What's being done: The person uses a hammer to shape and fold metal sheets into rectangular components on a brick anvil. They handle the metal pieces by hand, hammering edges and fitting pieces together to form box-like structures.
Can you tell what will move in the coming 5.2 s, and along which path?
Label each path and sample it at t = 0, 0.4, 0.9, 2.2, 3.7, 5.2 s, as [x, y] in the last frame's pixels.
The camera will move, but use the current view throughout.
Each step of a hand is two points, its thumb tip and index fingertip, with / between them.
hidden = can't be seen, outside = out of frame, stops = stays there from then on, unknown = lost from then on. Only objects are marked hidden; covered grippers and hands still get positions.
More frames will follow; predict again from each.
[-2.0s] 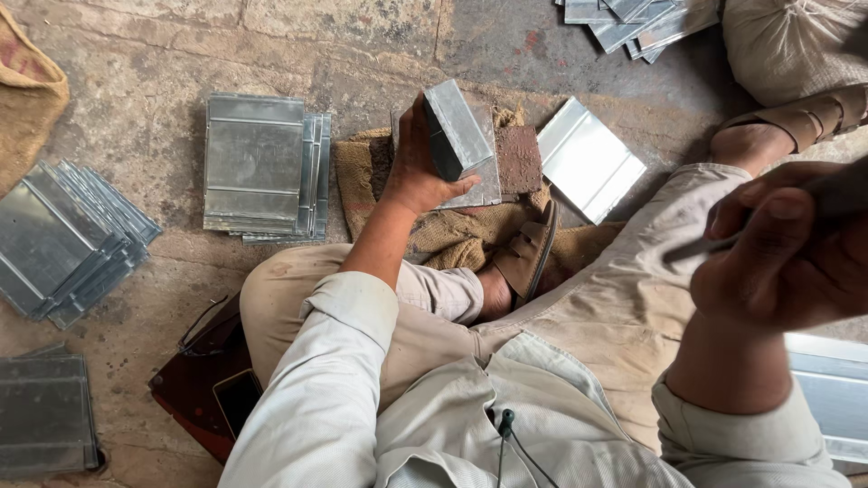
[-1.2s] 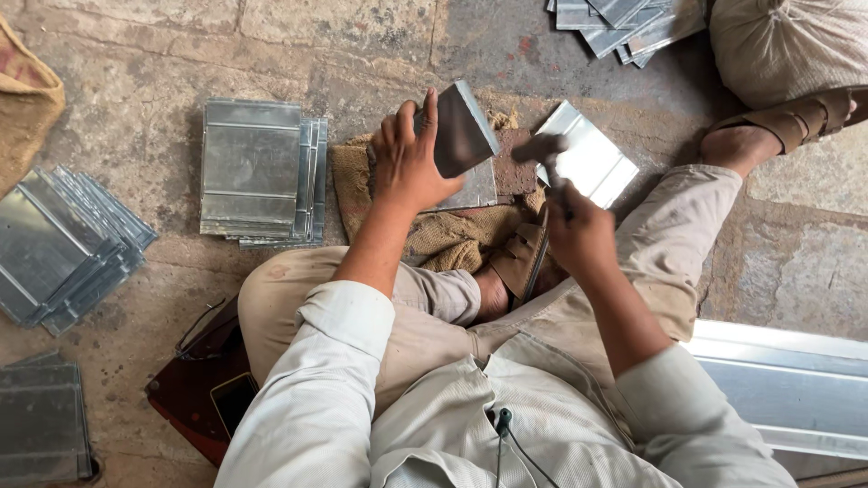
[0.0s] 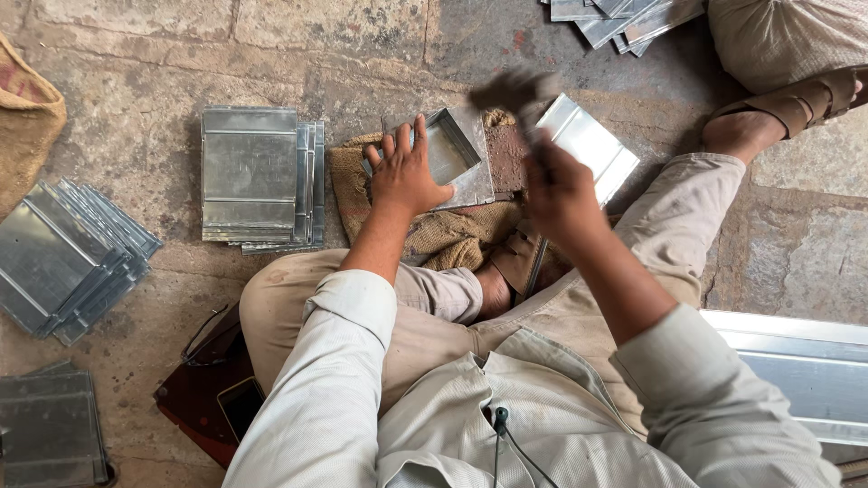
ball-peen hammer: [529, 125] [544, 114] [570, 139] [551, 200] [547, 142] [531, 166]
folded sheet-metal tray: [441, 149] [440, 150] [456, 139] [441, 151] [417, 157] [417, 173]
left hand: [446, 196]/[414, 117] [450, 193]/[414, 116] [470, 184]/[412, 101] [472, 152]/[411, 119] [415, 152]/[433, 138] [446, 221]/[415, 128]
right hand: [525, 156]/[528, 137] [546, 156]/[554, 126] [574, 170]/[583, 139] [546, 212]/[551, 210] [552, 175]/[560, 151] [533, 185]/[543, 173]

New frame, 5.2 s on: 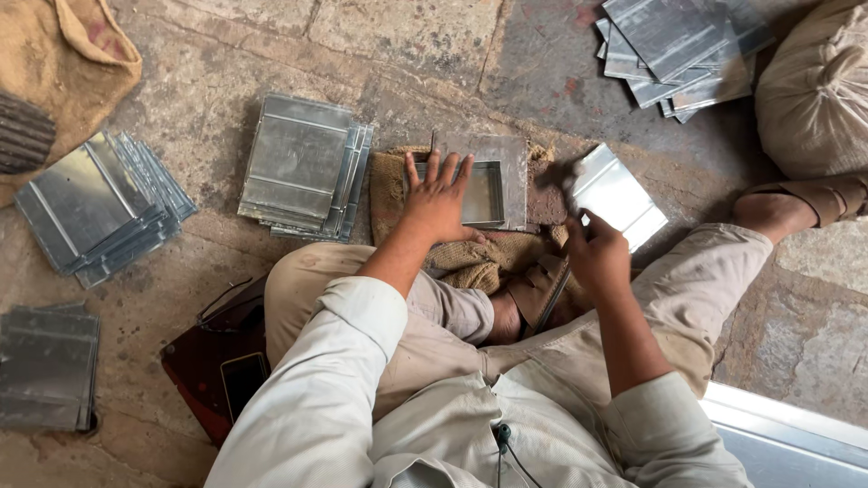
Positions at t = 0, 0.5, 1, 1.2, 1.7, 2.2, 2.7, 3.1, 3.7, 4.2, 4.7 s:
ball-peen hammer: [571, 203] [539, 168] [582, 210] [701, 175] [569, 207] [580, 191] [585, 189] [585, 207] [543, 189] [544, 167] [551, 179]
folded sheet-metal tray: [461, 192] [464, 191] [491, 165] [477, 160] [478, 160] [473, 163] [487, 155] [470, 168] [473, 168] [473, 167] [479, 175]
left hand: [480, 243]/[466, 151] [476, 238]/[467, 154] [500, 222]/[455, 125] [495, 211]/[466, 126] [496, 208]/[464, 125] [494, 214]/[467, 126] [499, 212]/[460, 125] [473, 214]/[459, 130] [481, 211]/[452, 130] [484, 214]/[455, 133] [486, 221]/[463, 137]
right hand: [570, 221]/[580, 213] [537, 191]/[548, 170] [578, 227]/[587, 218] [690, 213]/[697, 187] [580, 239]/[586, 220] [585, 216]/[592, 199] [571, 220]/[576, 210] [582, 226]/[596, 211] [556, 199]/[554, 185] [543, 185]/[546, 176] [546, 202]/[550, 188]

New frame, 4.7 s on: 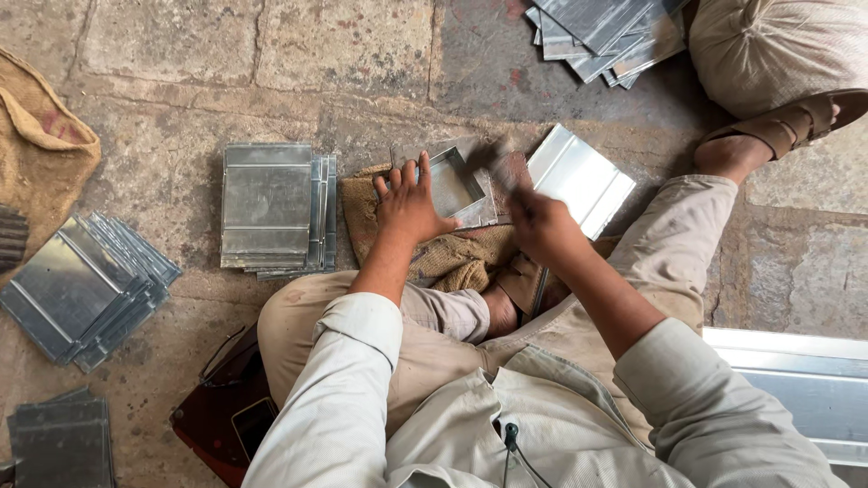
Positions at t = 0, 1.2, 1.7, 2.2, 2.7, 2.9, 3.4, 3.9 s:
ball-peen hammer: [507, 179] [543, 241] [555, 217] [516, 160] [611, 87] [458, 132] [618, 104] [528, 163]
folded sheet-metal tray: [442, 186] [442, 190] [415, 175] [414, 173] [463, 176] [457, 180] [419, 189] [420, 188]
left hand: [457, 229]/[419, 153] [432, 167]/[434, 147] [425, 172]/[438, 156] [427, 166]/[436, 158] [430, 170]/[428, 159] [431, 171]/[427, 162] [434, 178]/[442, 168] [433, 178]/[441, 169]
right hand: [507, 201]/[509, 188] [537, 249]/[533, 251] [548, 229]/[549, 217] [517, 191]/[522, 175] [595, 139]/[608, 110] [476, 162]/[477, 145] [593, 141]/[610, 116] [525, 193]/[530, 173]

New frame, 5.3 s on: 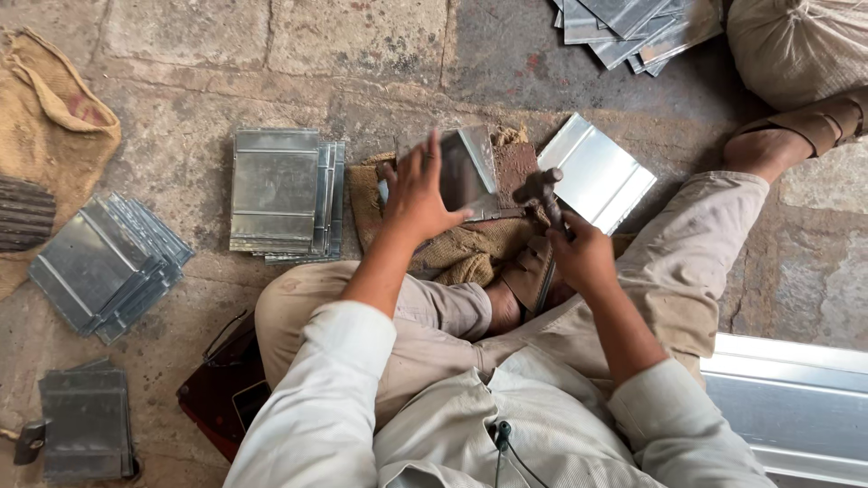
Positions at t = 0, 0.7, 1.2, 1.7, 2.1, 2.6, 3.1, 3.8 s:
ball-peen hammer: [553, 214] [533, 195] [523, 182] [553, 232] [553, 236] [554, 235] [604, 163] [506, 170]
folded sheet-metal tray: [458, 168] [442, 156] [438, 153] [430, 163] [438, 192] [414, 202] [403, 184] [401, 183]
left hand: [471, 217]/[430, 128] [470, 201]/[408, 126] [469, 199]/[404, 126] [469, 185]/[403, 137] [405, 206]/[381, 130] [390, 194]/[378, 185] [411, 177]/[427, 163] [413, 176]/[429, 164]
right hand: [550, 230]/[559, 216] [532, 217]/[538, 188] [524, 208]/[532, 178] [546, 242]/[543, 247] [544, 244]/[542, 250] [546, 248]/[544, 252] [600, 197]/[610, 178] [509, 196]/[514, 174]

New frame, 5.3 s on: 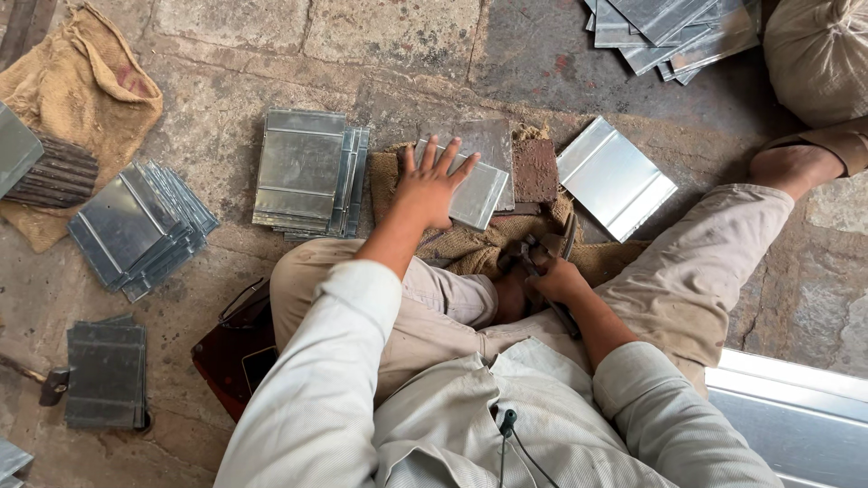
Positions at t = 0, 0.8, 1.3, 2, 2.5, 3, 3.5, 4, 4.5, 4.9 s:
ball-peen hammer: [537, 271] [535, 269] [536, 272] [533, 271] [559, 249] [552, 202] [554, 156] [625, 166] [529, 179] [587, 137]
folded sheet-metal tray: [461, 184] [368, 161] [347, 222] [395, 233] [441, 221] [463, 208] [468, 202] [441, 177] [439, 177] [492, 164]
left hand: [445, 228]/[477, 152] [303, 161]/[366, 134] [275, 214]/[374, 174] [329, 205]/[392, 192] [414, 214]/[420, 213] [437, 195]/[437, 191] [439, 190]/[441, 171] [449, 168]/[458, 161] [445, 169]/[456, 162] [458, 164]/[450, 152]
right hand: [529, 283]/[539, 275] [527, 280]/[541, 272] [535, 283]/[543, 281] [524, 284]/[528, 290] [558, 290]/[564, 259] [554, 261]/[572, 232] [548, 227]/[567, 195] [595, 203]/[608, 185] [543, 223]/[545, 186] [587, 202]/[603, 187]

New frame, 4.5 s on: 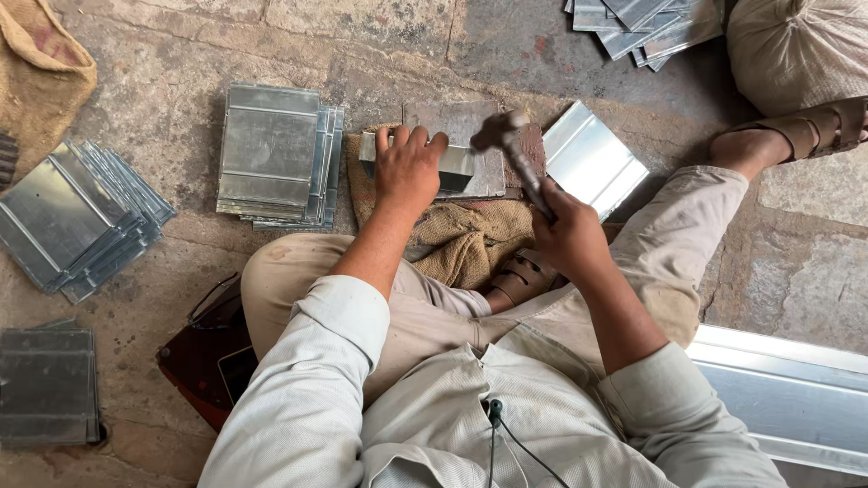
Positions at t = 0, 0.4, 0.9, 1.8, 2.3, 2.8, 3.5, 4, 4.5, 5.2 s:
ball-peen hammer: [522, 165] [591, 122] [468, 120] [594, 142] [549, 211] [554, 210] [578, 153] [547, 150] [542, 151] [731, 155]
folded sheet-metal tray: [418, 161] [472, 147] [473, 150] [434, 161] [439, 174] [439, 157] [436, 143] [437, 145] [446, 142] [471, 121]
left hand: [425, 153]/[437, 145] [437, 147]/[426, 133] [438, 146]/[435, 131] [444, 153]/[460, 135] [453, 151]/[441, 118] [481, 173]/[452, 129] [451, 174]/[456, 171] [448, 177]/[457, 174] [454, 178]/[459, 173] [481, 164]/[479, 160]
right hand: [537, 213]/[540, 173] [589, 191]/[605, 176] [496, 167]/[496, 122] [589, 201]/[608, 171] [547, 239]/[556, 222] [535, 242]/[543, 236] [578, 210]/[595, 177] [556, 208]/[564, 169] [552, 209]/[561, 171] [668, 216]/[680, 197]

